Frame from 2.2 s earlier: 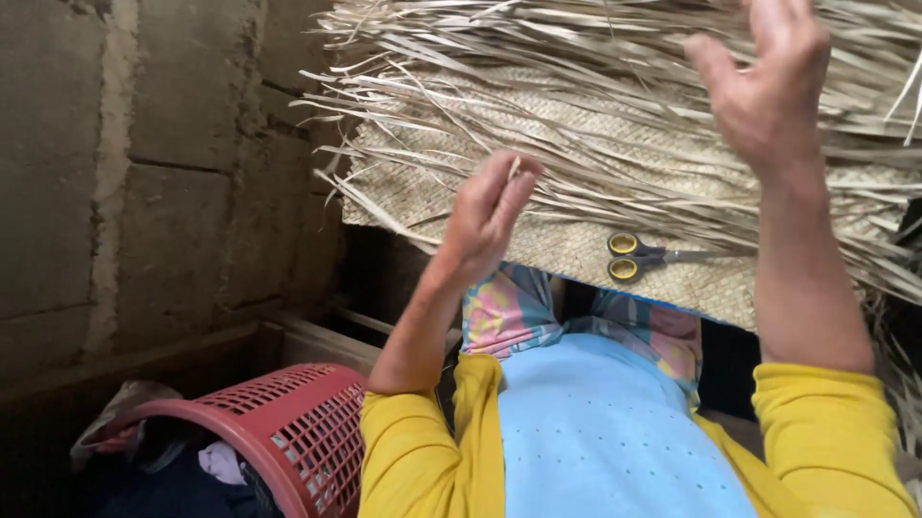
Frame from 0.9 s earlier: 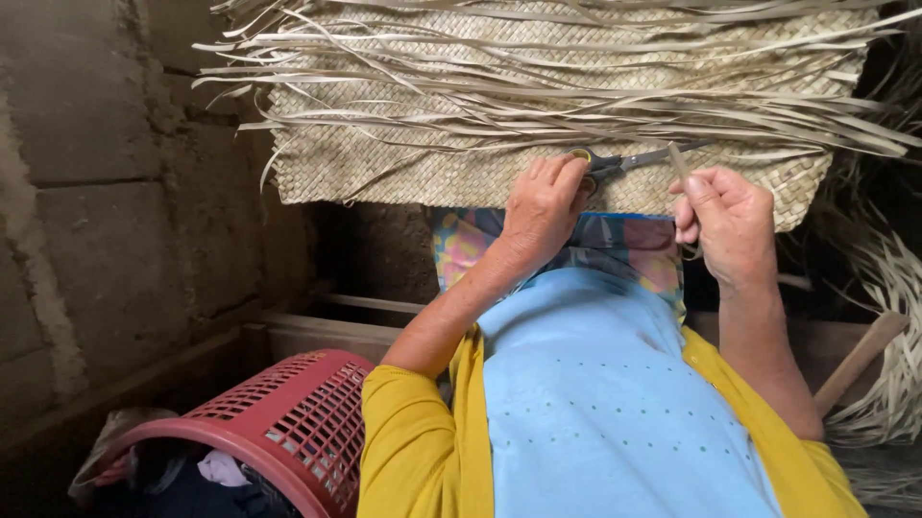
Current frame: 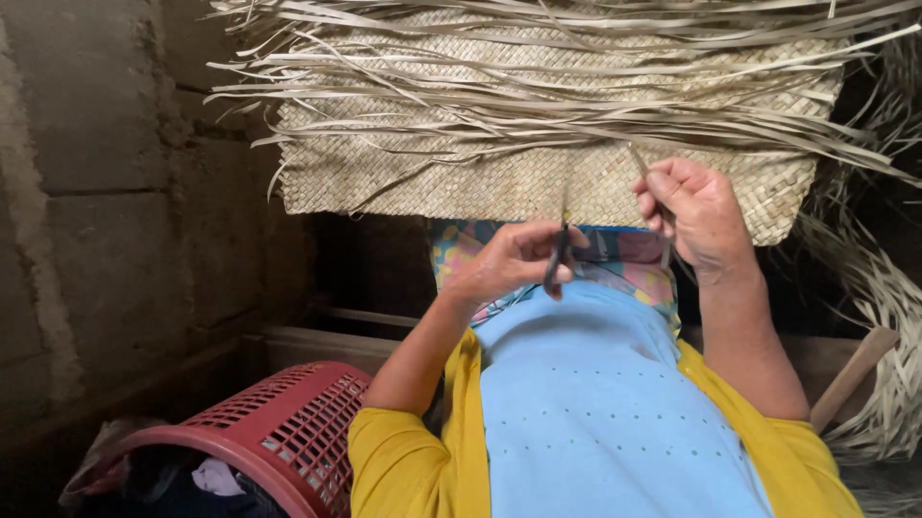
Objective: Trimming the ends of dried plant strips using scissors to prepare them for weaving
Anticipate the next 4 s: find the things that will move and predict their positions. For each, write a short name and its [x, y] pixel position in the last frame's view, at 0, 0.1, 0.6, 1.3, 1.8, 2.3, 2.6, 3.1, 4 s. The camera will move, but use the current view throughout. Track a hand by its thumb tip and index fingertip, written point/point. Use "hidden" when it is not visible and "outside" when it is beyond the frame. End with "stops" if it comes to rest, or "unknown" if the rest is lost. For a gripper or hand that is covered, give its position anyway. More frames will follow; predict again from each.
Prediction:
black and yellow scissors: [562, 237] [577, 231] [597, 237] [577, 205] [588, 209] [550, 89] outside outside hidden
dried plant strip: [648, 180] [647, 183] [635, 174] [617, 194] [660, 239] [662, 219] [661, 209] [673, 215] [636, 177]
left hand: [567, 275]/[581, 237] [581, 284]/[596, 248] [587, 285]/[619, 273] [566, 245]/[616, 230] [577, 237]/[589, 212] [534, 120]/[533, 87] outside outside/[554, 3] [608, 173]/[622, 153]
right hand: [651, 170]/[642, 183] [646, 171]/[638, 181] [643, 169]/[632, 177] [622, 190]/[616, 197] [636, 184]/[627, 177] [636, 154]/[633, 115] [639, 154]/[626, 151] [649, 162]/[637, 158] [611, 177]/[603, 199]

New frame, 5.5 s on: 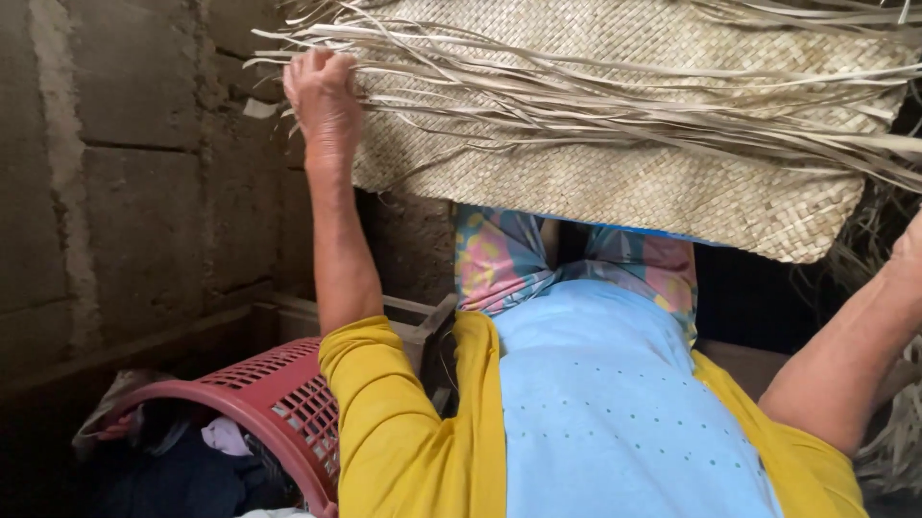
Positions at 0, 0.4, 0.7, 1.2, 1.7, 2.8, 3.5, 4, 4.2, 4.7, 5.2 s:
bunch of dried plant strips: [605, 112] [570, 106] [594, 94] [600, 58] [597, 41] [550, 44] stops
dried plant strip: hidden hidden hidden hidden hidden outside [538, 139] [510, 173] [514, 161] [530, 185] [520, 175]
left hand: [343, 73]/[357, 67] [507, 186]/[508, 179] [516, 135]/[518, 128] [440, 110]/[451, 109] [466, 134]/[477, 132] [581, 155]/[575, 142] [518, 123]/[527, 125] [595, 183]/[632, 191] [517, 120]/[540, 131] [448, 76]/[468, 80] [393, 89]/[406, 107]

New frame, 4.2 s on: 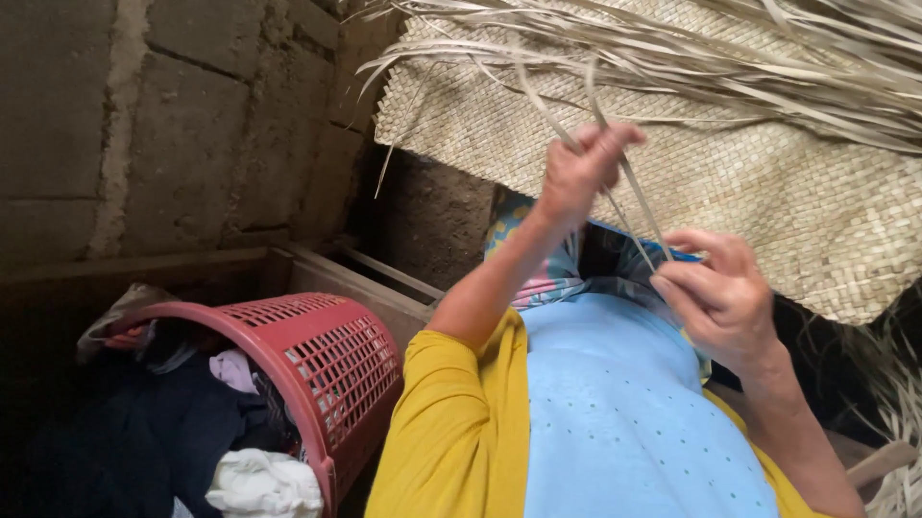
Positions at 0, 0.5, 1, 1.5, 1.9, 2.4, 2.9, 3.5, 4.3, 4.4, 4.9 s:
dried plant strip: [619, 170] [619, 198] [608, 184] [640, 161] [660, 164] stops
dried plant strip: hidden hidden hidden hidden hidden hidden [764, 132] [753, 154] [715, 193] [712, 192] [715, 224]
left hand: [624, 130]/[640, 147] [560, 70]/[575, 79] [496, 70]/[501, 92] [562, 74]/[568, 62] [693, 47]/[696, 50] [739, 11]/[744, 6] [748, 130]/[755, 127] [591, 5]/[599, 14] [710, 108]/[697, 124] [701, 98]/[688, 111] [650, 53]/[647, 55]
right hand: [658, 274]/[659, 279] [720, 344]/[718, 347] [746, 294]/[749, 287] [768, 212]/[766, 204] [794, 207]/[784, 205] [798, 193]/[814, 181] [777, 138]/[763, 152] unknown

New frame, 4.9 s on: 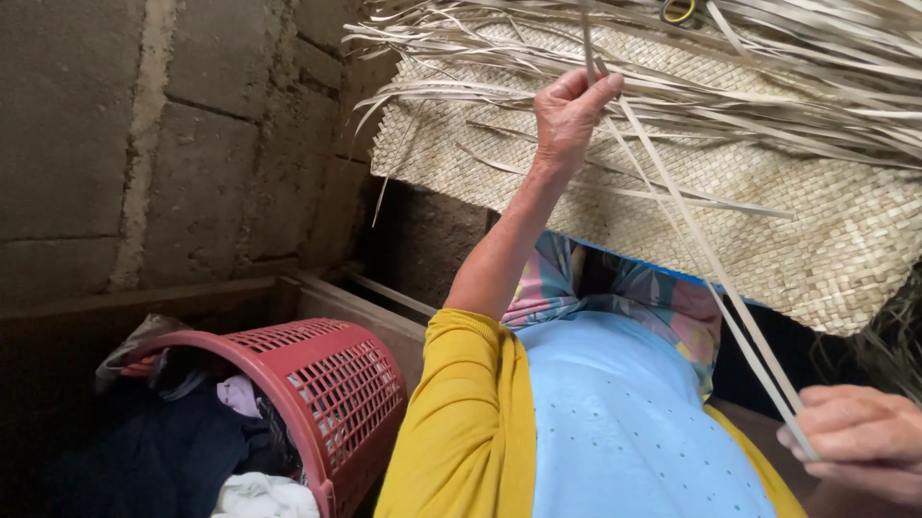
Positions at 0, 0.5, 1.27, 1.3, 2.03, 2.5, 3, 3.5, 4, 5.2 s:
dried plant strip: [691, 237] [694, 237] [690, 187] [683, 174] [726, 161] [649, 199] [637, 216] [617, 218] [590, 181] [609, 154]
left hand: [618, 80]/[616, 82] [568, 32]/[564, 45] [692, 192]/[694, 198] [683, 177]/[688, 181] [650, 120]/[622, 107] [601, 114]/[619, 126] [514, 68]/[520, 76] [454, 65]/[458, 76] [405, 88]/[373, 115] [709, 215]/[688, 179]
right hand: [810, 474]/[800, 457] [852, 460]/[829, 463] [712, 222]/[706, 234] [713, 225]/[709, 236] [771, 285]/[776, 288] [735, 328]/[735, 333] [802, 387]/[788, 367] [815, 410]/[792, 393] [764, 263]/[768, 243] [729, 96]/[735, 99]

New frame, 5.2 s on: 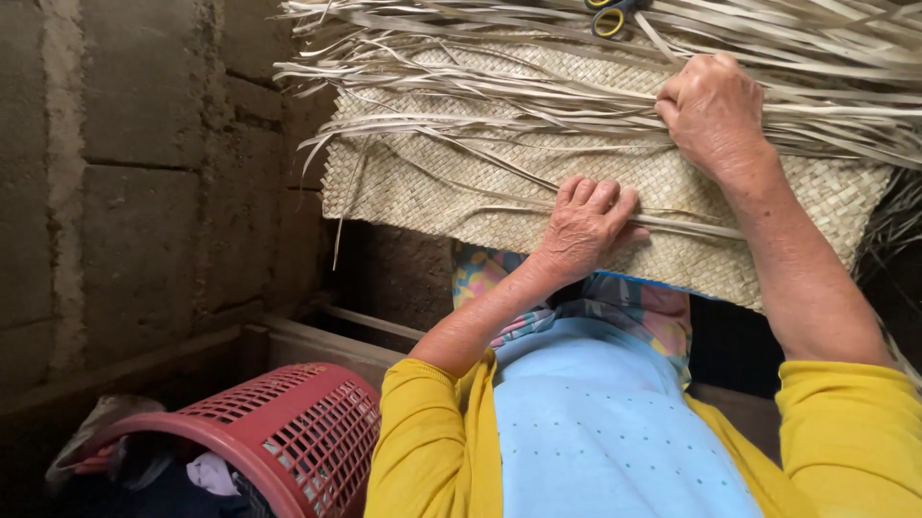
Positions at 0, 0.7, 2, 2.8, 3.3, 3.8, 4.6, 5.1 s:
dried plant strip: [547, 184] [539, 184] [581, 225] stops
dried plant strip: [648, 101] [613, 93] [586, 223] [549, 236] [590, 252] [609, 250] [614, 243] [658, 218]
left hand: [653, 229]/[629, 195] [643, 223]/[622, 199] [528, 203]/[528, 203] [643, 237]/[657, 239] [588, 194]/[592, 196] [616, 220]/[609, 241] [580, 175]/[577, 188] [551, 167]/[519, 120]
right hand: [658, 104]/[664, 106] [629, 68]/[628, 70] [716, 203]/[697, 209] [672, 238]/[669, 257] [776, 328]/[758, 333] [855, 353]/[812, 272] [752, 298]/[757, 301] [783, 305]/[797, 303]

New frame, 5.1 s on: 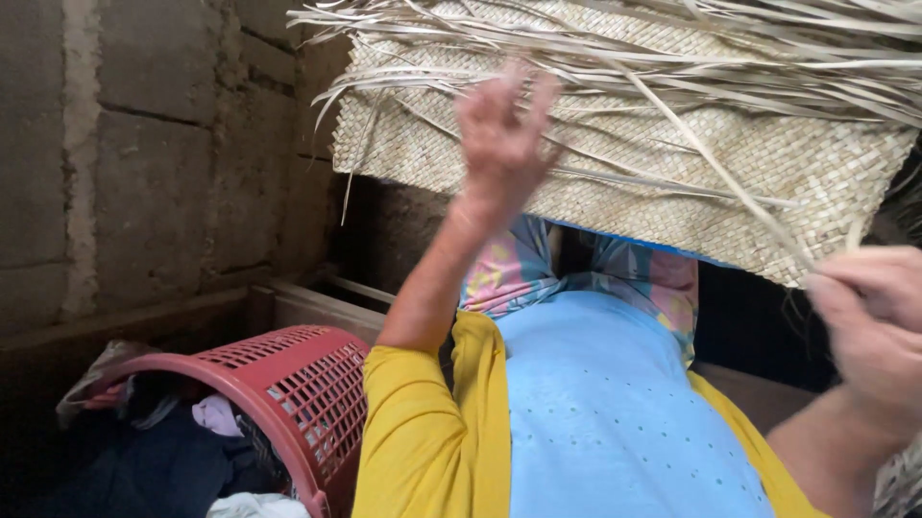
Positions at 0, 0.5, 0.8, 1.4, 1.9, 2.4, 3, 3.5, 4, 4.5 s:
dried plant strip: [699, 148] [593, 208] [559, 218] [589, 174] [637, 151] [615, 131] [571, 121] stops
dried plant strip: hidden hidden hidden hidden hidden [680, 63] [680, 59] [588, 125] [650, 147] [593, 138]
left hand: [578, 127]/[550, 71] [551, 102]/[567, 114] [497, 87]/[508, 99] [427, 99]/[423, 131] [661, 229]/[656, 150] [671, 226]/[659, 148] [682, 193]/[672, 123] [647, 147]/[651, 143] [618, 151]/[620, 153] [486, 121]/[488, 121]
right hand: [809, 269]/[824, 267] [689, 328]/[692, 333] [703, 348]/[699, 349] [723, 244]/[718, 223] [781, 217]/[776, 207] [690, 62]/[691, 58] [717, 28]/[719, 44] [651, 160]/[667, 136] [728, 145]/[709, 148] [815, 171]/[794, 172]

